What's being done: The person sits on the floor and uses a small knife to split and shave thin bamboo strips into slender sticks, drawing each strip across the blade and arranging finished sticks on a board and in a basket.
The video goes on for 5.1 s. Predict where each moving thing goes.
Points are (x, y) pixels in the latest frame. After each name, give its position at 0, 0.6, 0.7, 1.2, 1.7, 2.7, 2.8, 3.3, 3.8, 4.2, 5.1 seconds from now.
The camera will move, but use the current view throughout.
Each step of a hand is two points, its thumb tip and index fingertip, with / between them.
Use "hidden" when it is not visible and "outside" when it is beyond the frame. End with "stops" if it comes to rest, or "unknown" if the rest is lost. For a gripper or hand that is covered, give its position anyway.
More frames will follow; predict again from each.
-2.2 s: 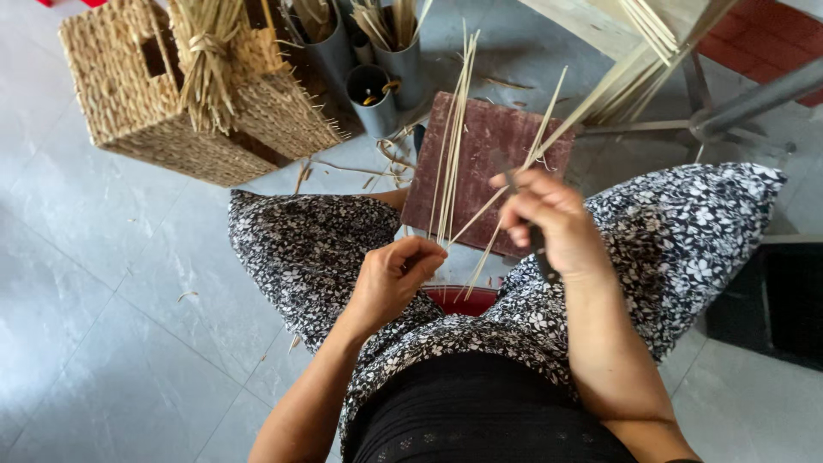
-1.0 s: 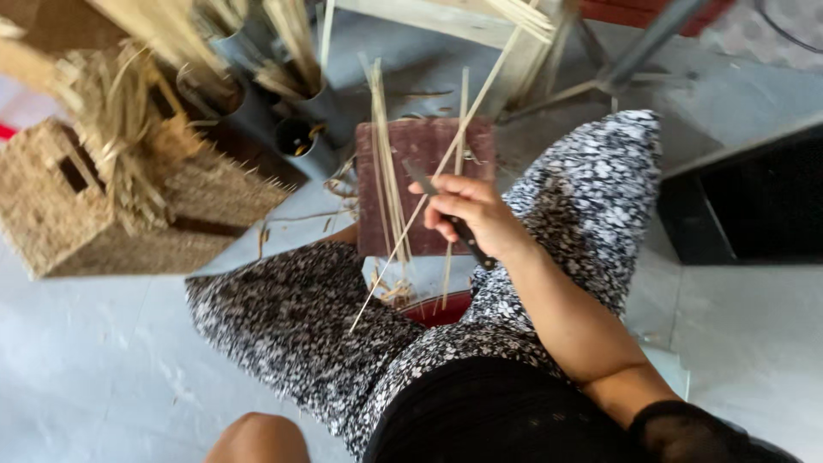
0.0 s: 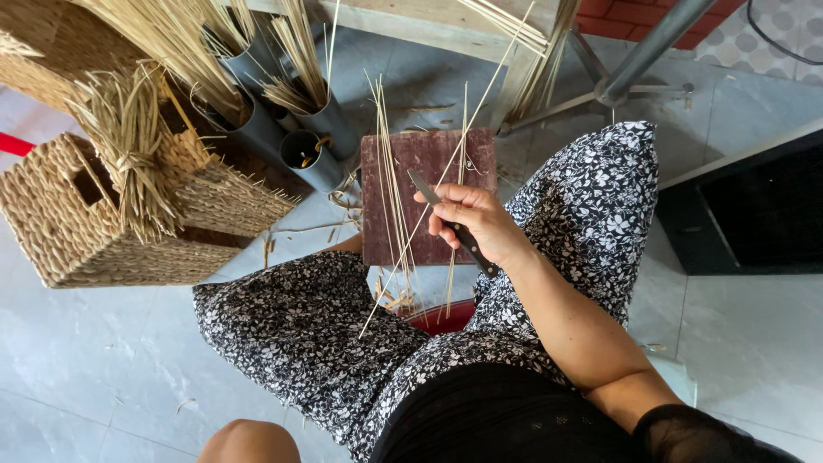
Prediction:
small black-handled knife: (453, 224) (464, 219) (468, 217) (472, 211) (481, 225) (542, 168) (545, 165) (524, 183) (469, 263) (479, 233) (466, 242)
thin bamboo strip: (445, 174) (456, 173) (462, 173) (485, 126) (503, 140) (469, 183) (460, 186) (368, 179) (411, 229) (398, 236) (432, 243)
left hand: (357, 460)/(334, 450) (410, 379)/(397, 357) (425, 372)/(415, 350) (442, 213)/(439, 204) (447, 238)/(447, 231) (350, 268)/(347, 262) (340, 269)/(336, 264) (348, 273)/(347, 267) (393, 227)/(391, 225) (437, 233)/(442, 230) (439, 240)/(436, 233)
right hand: (438, 207)/(420, 199) (451, 201)/(432, 194) (456, 200)/(436, 193) (462, 198)/(443, 194) (469, 217)/(455, 218) (547, 149)/(538, 127) (549, 147)/(540, 122) (523, 168)/(509, 144) (462, 259)/(437, 252) (472, 222)/(454, 203) (458, 233)/(441, 223)

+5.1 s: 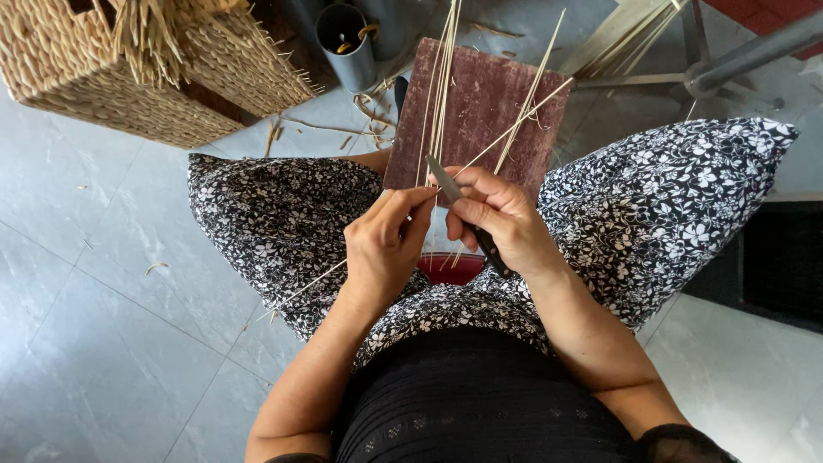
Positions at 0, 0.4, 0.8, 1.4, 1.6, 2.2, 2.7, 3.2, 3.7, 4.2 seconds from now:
small black-handled knife: (467, 216) (489, 205) (522, 190) (489, 225) (495, 217) (498, 228) (559, 174) (546, 185) (503, 229) (524, 194)
thin bamboo strip: (418, 203) (424, 207) (406, 225) (419, 228) (418, 224) (410, 230) (406, 232) (485, 181) (537, 143) (347, 96)
left hand: (428, 202)/(428, 191) (426, 208)/(430, 197) (413, 222)/(418, 214) (431, 221)/(432, 210) (430, 215)/(434, 207) (414, 224)/(419, 213) (417, 221)/(420, 216) (422, 228)/(427, 221) (421, 238)/(429, 237) (391, 203)/(393, 195)
right hand: (460, 200)/(440, 177) (480, 185)/(458, 169) (521, 171)/(504, 151) (484, 210)/(464, 174) (486, 199)/(466, 182) (487, 209)/(469, 168) (562, 150)/(549, 122) (543, 167)/(527, 139) (487, 204)/(465, 193) (518, 181)/(504, 152)

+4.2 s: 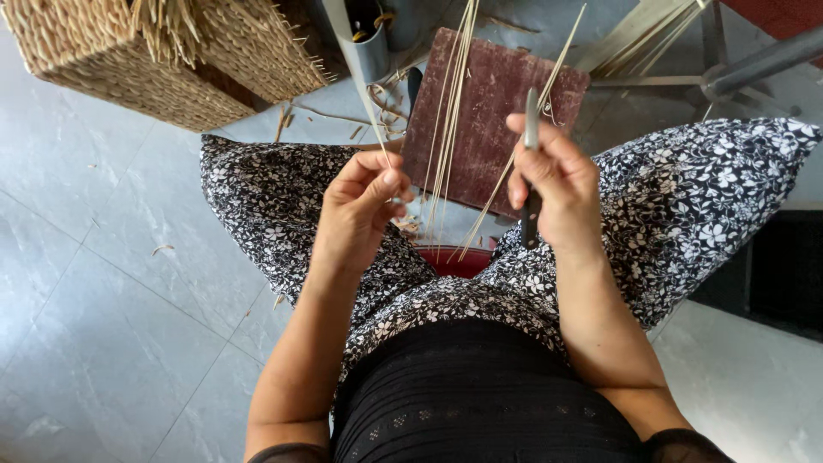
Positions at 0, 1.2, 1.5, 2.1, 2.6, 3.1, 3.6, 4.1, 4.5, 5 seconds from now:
small black-handled knife: (531, 168) (541, 191) (502, 272) (586, 321) (644, 379) (632, 400) (611, 407) (584, 390) (579, 388) (573, 388)
thin bamboo strip: (350, 54) (369, 226) (377, 246) (325, 305) (368, 309) (465, 321) (455, 339) (439, 338) (438, 326) (430, 325)
left hand: (391, 172)/(393, 164) (485, 206)/(489, 183) (470, 202)/(474, 186) (485, 291)/(507, 293) (548, 322)/(571, 317) (581, 310)/(606, 305) (578, 327)/(606, 325) (558, 324)/(570, 318) (560, 317)/(560, 306) (553, 310)/(553, 313)
right hand: (525, 153)/(513, 123) (512, 179)/(507, 178) (503, 241)/(464, 236) (599, 328)/(553, 274) (700, 404)/(602, 289) (667, 402)/(646, 287) (647, 397)/(630, 298) (618, 380)/(598, 296) (607, 377)/(587, 292) (600, 374)/(580, 297)

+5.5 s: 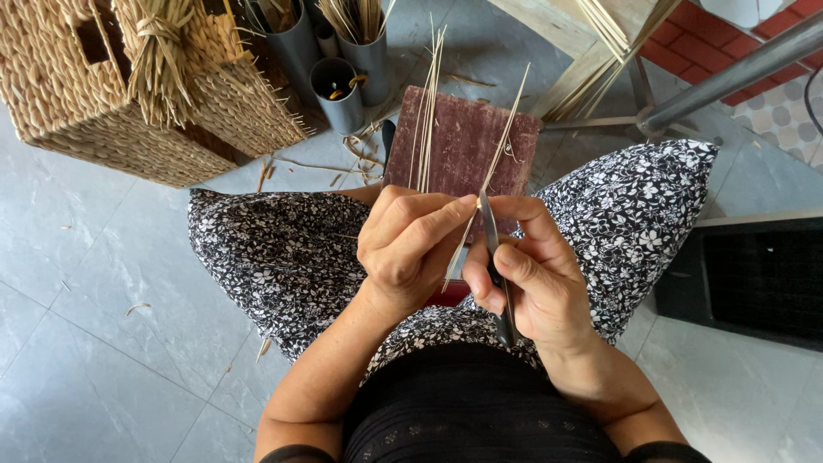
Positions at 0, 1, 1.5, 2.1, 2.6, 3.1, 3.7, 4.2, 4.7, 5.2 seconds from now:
small black-handled knife: (495, 266) (489, 259) (487, 249) (483, 236) (489, 233) (494, 231) (458, 237) (508, 203) (548, 168) (487, 191)
thin bamboo strip: (392, 231) (386, 233) (385, 231) (386, 225) (395, 224) (423, 197) (498, 119) (541, 123) (562, 116) (557, 90)
left hand: (468, 208)/(470, 194) (464, 208)/(463, 190) (456, 206)/(458, 190) (460, 202)/(457, 184) (457, 205)/(454, 193) (467, 201)/(465, 183) (423, 253)/(429, 272) (416, 262)/(410, 290) (429, 231)/(439, 223) (455, 194)/(461, 184)
right hand: (513, 248)/(488, 205) (501, 237)/(483, 202) (502, 224)/(484, 198) (494, 210)/(473, 180) (498, 208)/(482, 183) (508, 213)/(488, 202) (450, 248)/(463, 202) (501, 186)/(481, 178) (540, 150)/(527, 141) (481, 186)/(465, 171)

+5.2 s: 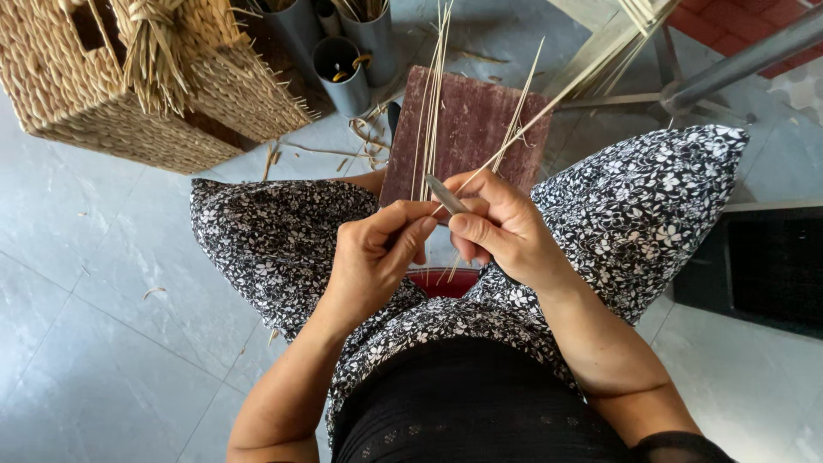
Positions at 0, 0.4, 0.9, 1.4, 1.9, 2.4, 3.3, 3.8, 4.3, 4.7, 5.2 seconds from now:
small black-handled knife: (468, 221) (471, 222) (512, 192) (450, 170) (421, 168) (437, 114) (427, 135) (540, 63) (557, 65) (559, 57) (569, 57)
thin bamboo strip: (547, 109) (548, 113) (540, 116) (470, 69) (516, 8) (507, 0) (483, 21) (429, 43) (405, 69) (427, 60) hidden
left hand: (431, 224)/(440, 212) (427, 220)/(434, 209) (402, 238)/(414, 230) (390, 158)/(391, 142) (387, 161)/(390, 149) (372, 142)/(378, 131) (380, 146)/(395, 143) (353, 159)/(367, 163) (410, 102)/(408, 91) (426, 95)/(419, 86) (482, 155)/(461, 140)
right hand: (460, 216)/(444, 198) (465, 211)/(442, 202) (515, 160)/(484, 157) (432, 147)/(415, 126) (412, 145)/(409, 138) (426, 97)/(417, 101) (420, 125)/(406, 122) (554, 20)/(537, 11) (575, 27)/(564, 14) (573, 26)/(562, 13) (584, 28)/(573, 16)

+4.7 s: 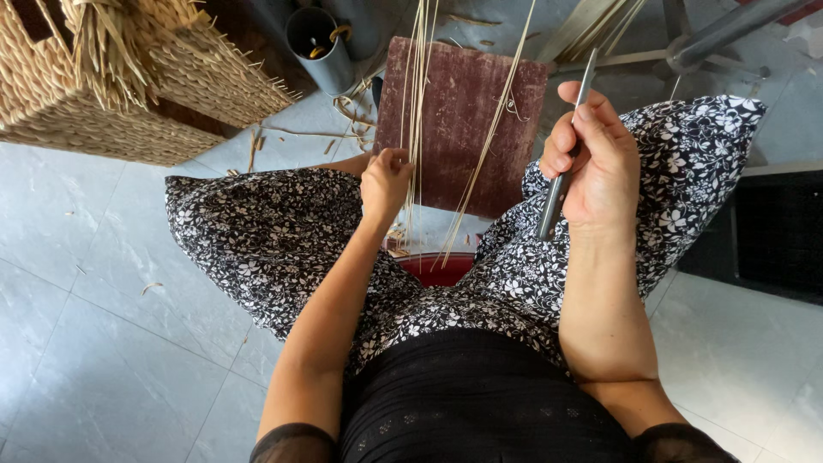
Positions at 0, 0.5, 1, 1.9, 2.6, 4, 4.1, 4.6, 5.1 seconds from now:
small black-handled knife: (568, 144) (580, 143) (585, 146) (554, 152) (477, 212) (593, 159) (599, 155) (485, 233) (482, 209)
thin bamboo strip: hidden (507, 121) (502, 124) (471, 120) (506, 100) (452, 205) (457, 206) (450, 138) (509, 146)
left hand: (414, 155)/(406, 144) (480, 212)/(456, 195) (469, 201)/(464, 203) (434, 202)/(435, 201) (432, 211)/(435, 215) (316, 294)/(319, 296) (316, 295)/(321, 296) (363, 260)/(370, 261) (358, 274)/(363, 276)
right hand: (586, 110)/(571, 92) (599, 112)/(586, 95) (602, 113)/(589, 96) (552, 124)/(539, 98) (461, 198)/(440, 176) (600, 132)/(590, 105) (620, 120)/(612, 95) (460, 206)/(435, 168) (474, 184)/(452, 179)

